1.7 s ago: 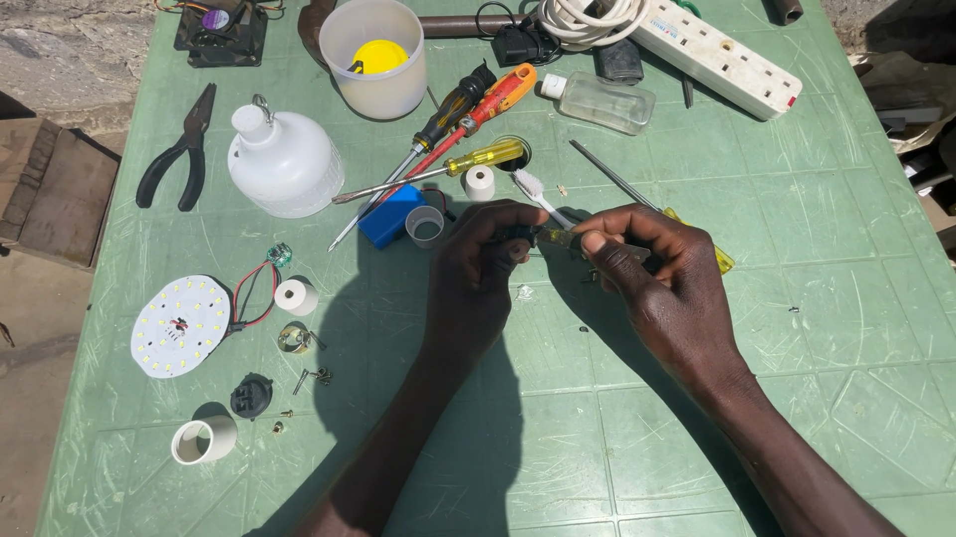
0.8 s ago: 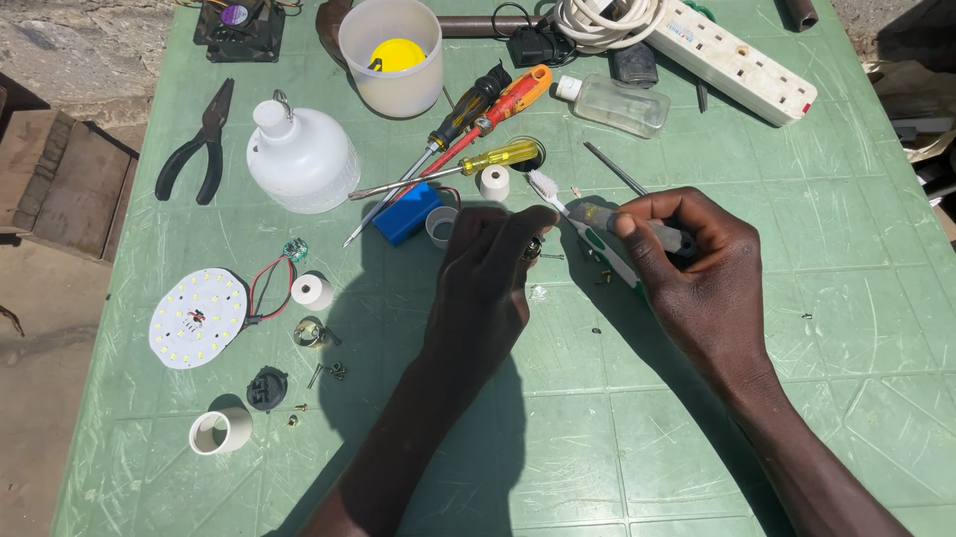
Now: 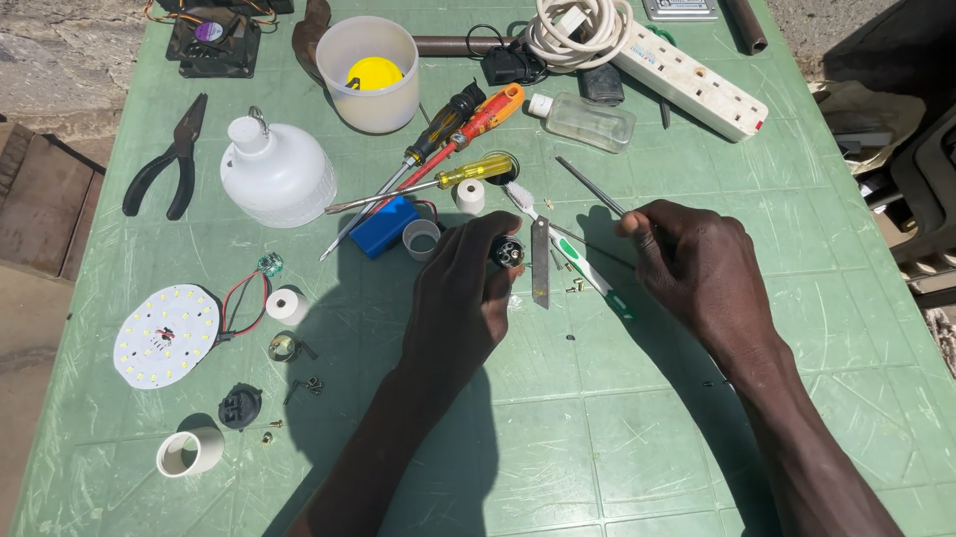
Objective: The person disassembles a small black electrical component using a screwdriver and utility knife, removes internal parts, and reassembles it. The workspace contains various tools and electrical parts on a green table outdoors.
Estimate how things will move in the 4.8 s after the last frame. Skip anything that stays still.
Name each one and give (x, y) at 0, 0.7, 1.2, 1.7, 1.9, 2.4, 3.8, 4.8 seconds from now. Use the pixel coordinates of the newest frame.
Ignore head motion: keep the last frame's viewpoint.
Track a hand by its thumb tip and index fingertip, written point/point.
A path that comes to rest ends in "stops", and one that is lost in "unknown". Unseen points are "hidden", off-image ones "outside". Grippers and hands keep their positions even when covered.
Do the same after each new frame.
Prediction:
small black lamp socket core: (508, 252) (513, 262) (526, 268) (526, 270) (527, 271) (531, 280) (504, 239) (513, 245)
thin metal rod: hidden (626, 172) (607, 293) (620, 293) (617, 294) (611, 307) (620, 302) (637, 250)
left hand: (505, 271)/(517, 224) (514, 281)/(524, 242) (518, 288)/(533, 246) (526, 289)/(535, 253) (523, 290)/(535, 252) (523, 293)/(547, 258) (481, 229)/(497, 233) (492, 232)/(509, 235)
right hand: (634, 213)/(627, 233) (649, 236)/(646, 251) (560, 284)/(577, 298) (575, 284)/(583, 299) (570, 284)/(580, 297) (558, 302)/(560, 306) (566, 279)/(577, 284) (595, 260)/(573, 260)

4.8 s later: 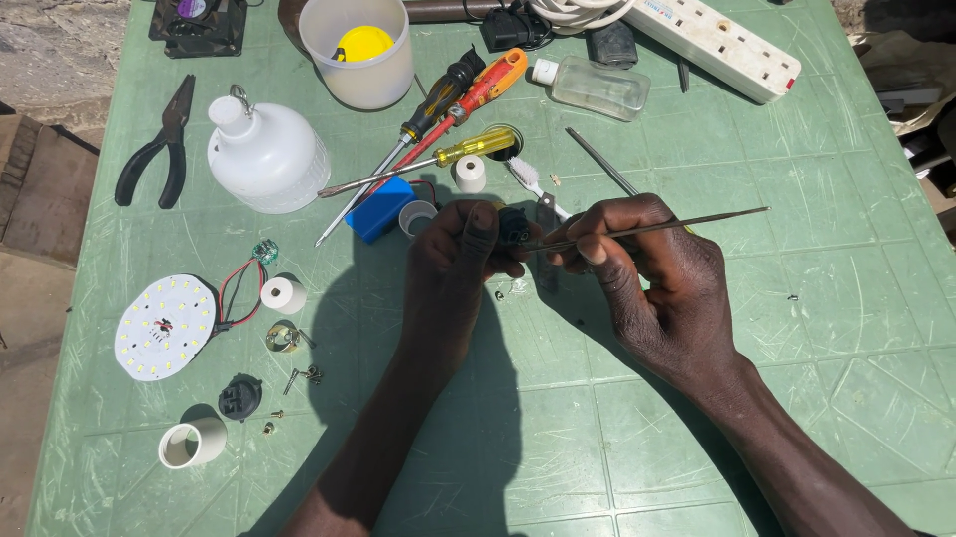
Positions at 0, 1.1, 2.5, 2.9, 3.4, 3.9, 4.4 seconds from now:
small black lamp socket core: (512, 227) (489, 223) (520, 240) (527, 244) (535, 250) (533, 252) (538, 260)
thin metal rod: (645, 230) (532, 345) stops
left hand: (488, 213)/(510, 215) (460, 202)/(494, 214) (489, 216)/(525, 233) (497, 219)/(534, 245) (515, 229)/(533, 255) (509, 226)/(533, 258) (524, 229)/(535, 257)
right hand: (596, 242)/(575, 242) (594, 247)/(588, 239) (567, 255)/(562, 242) (549, 264)/(561, 250) (541, 264)/(549, 275) (536, 267)/(551, 274) (547, 258)/(558, 253)

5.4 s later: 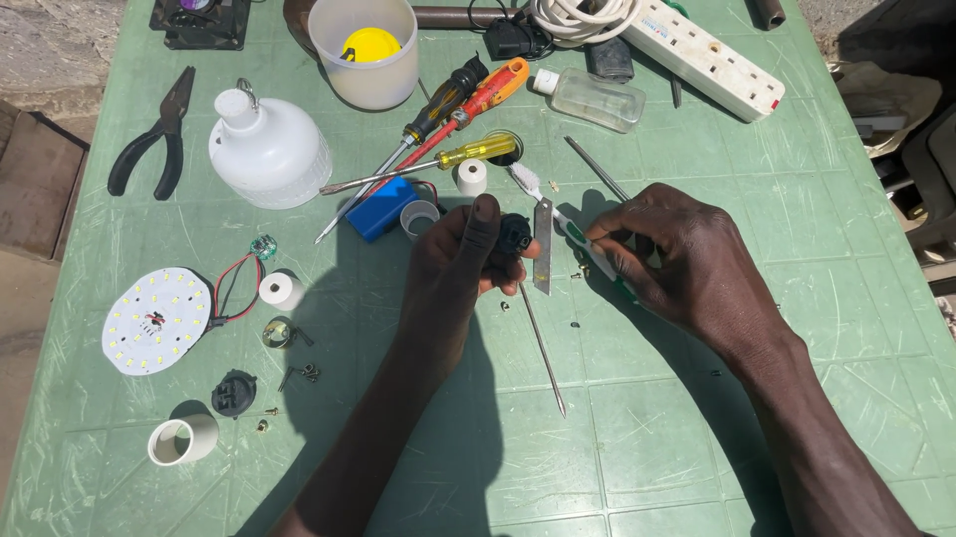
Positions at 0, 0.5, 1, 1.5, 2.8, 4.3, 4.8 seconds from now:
small black lamp socket core: (512, 234) (517, 236) (515, 239) (512, 239) (553, 274) (524, 245) (491, 231)
small brass contact pin: (583, 270) (583, 270) (581, 275) (588, 273) (560, 271) hidden hidden
left hand: (489, 203)/(515, 231) (490, 207)/(525, 239) (488, 209)/(518, 241) (483, 207)/(514, 238) (547, 236)/(547, 266) (503, 209)/(533, 239) (454, 199)/(494, 221)
right hand: (596, 249)/(587, 240) (605, 280)/(593, 269) (605, 279)/(591, 268) (607, 286)/(592, 276) (572, 275)/(573, 263) (658, 185)/(661, 195) (635, 207)/(623, 193)

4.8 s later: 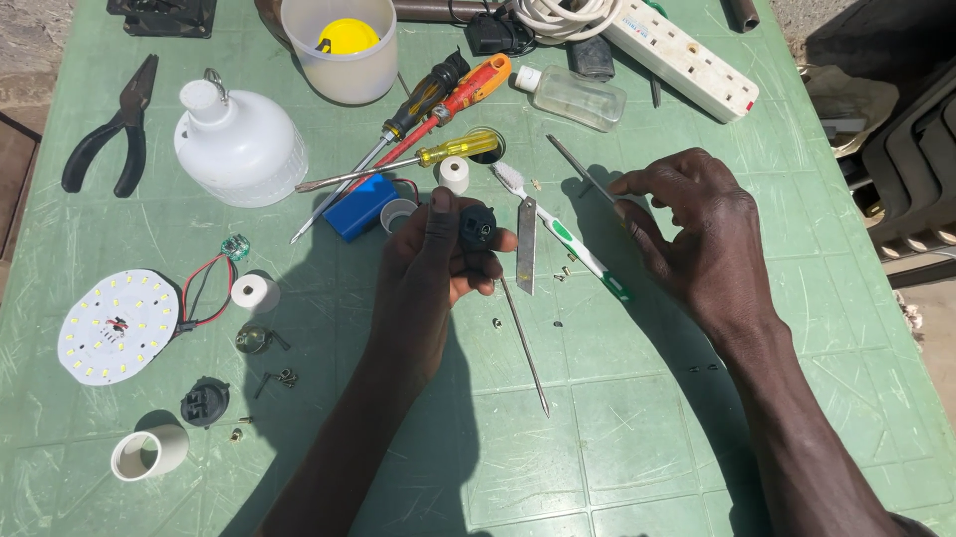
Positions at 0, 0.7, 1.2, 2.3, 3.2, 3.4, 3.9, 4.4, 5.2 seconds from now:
small black lamp socket core: (478, 228) (491, 236) (495, 241) (499, 243) (513, 250) (513, 252) (518, 255) (516, 259) (519, 250)
small metal spring: (586, 189) (586, 189) (567, 199) hidden hidden (505, 270) hidden hidden hidden
left hand: (441, 196)/(481, 219) (461, 202)/(499, 219) (465, 207)/(503, 221) (469, 208)/(504, 226) (497, 214)/(513, 234) (498, 216)/(513, 244) (497, 212)/(515, 252) (503, 218)/(515, 256) (493, 214)/(537, 240)
right hand: (620, 205)/(608, 190) (597, 194)/(568, 174) (583, 198)/(568, 192) (595, 241)/(595, 230) (530, 255)/(518, 244) (520, 267)/(514, 248) (533, 246)/(532, 234) (520, 248)/(518, 241) (515, 273)/(506, 228)

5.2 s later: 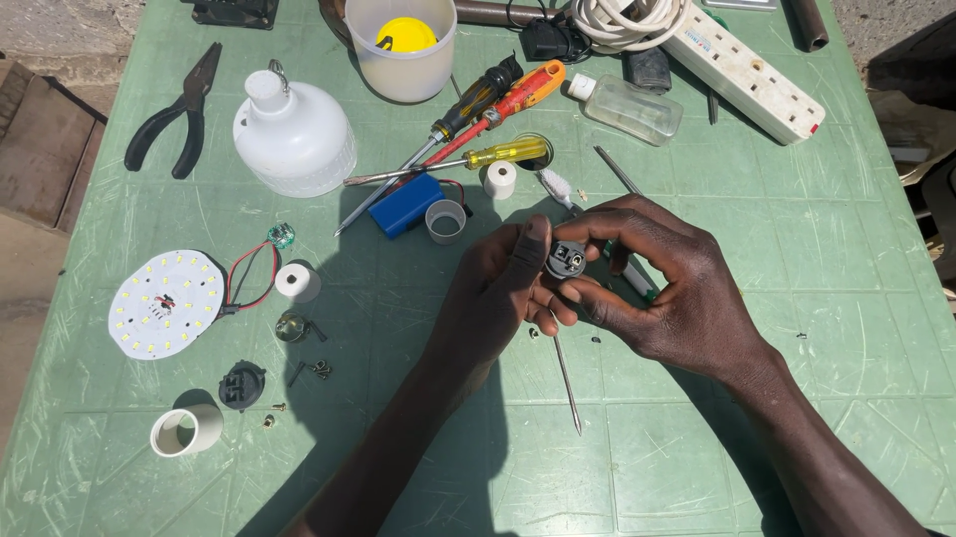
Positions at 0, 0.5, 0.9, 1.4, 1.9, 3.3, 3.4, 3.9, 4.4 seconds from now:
small black lamp socket core: (566, 260) (580, 237) (572, 236) (526, 211) (544, 225) (572, 270) stops
small brass terminal: (533, 331) (533, 331) (533, 331) (533, 331) (522, 333) (584, 277) (584, 278) (595, 264) hidden
left hand: (542, 221)/(582, 250) (574, 256)/(583, 217) (567, 255)/(575, 220) (530, 227)/(523, 186) (540, 250)/(546, 201) (559, 287)/(585, 245) (558, 289)/(584, 247) (550, 275)/(586, 231) (539, 279)/(580, 239)
right hand: (562, 282)/(556, 237) (591, 262)/(566, 213) (584, 268)/(590, 165) (577, 311)/(574, 303) (533, 341)/(527, 336) (599, 283)/(586, 270) (595, 284)/(584, 268) (612, 269)/(594, 253) (616, 268)/(585, 256)

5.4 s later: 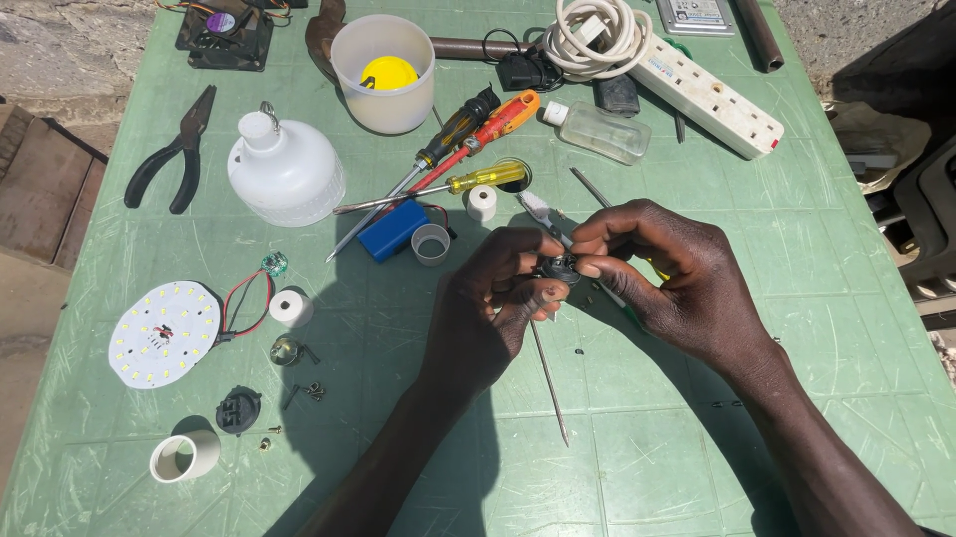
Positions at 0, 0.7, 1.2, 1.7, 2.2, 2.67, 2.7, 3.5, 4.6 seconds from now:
small black lamp socket core: (559, 270) (562, 286) (531, 262) (525, 251) (534, 268) (543, 281) stops
tiny brass screw: hidden hidden (579, 303) (580, 306) (587, 274) hidden hidden hidden hidden
left hand: (543, 285)/(556, 255) (572, 315)/(560, 262) (531, 288)/(523, 239) (516, 272)/(517, 239) (520, 290)/(527, 240) (536, 304)/(550, 256) (536, 304)/(551, 257) (541, 298)/(548, 248) (546, 307)/(546, 258)
right hand: (581, 264)/(578, 245) (583, 263)/(574, 246) (616, 244)/(615, 236) (589, 315)/(578, 304) (595, 276)/(593, 272) (562, 278)/(566, 273) (560, 278)/(566, 273) (559, 270)/(561, 260) (554, 270)/(551, 268)

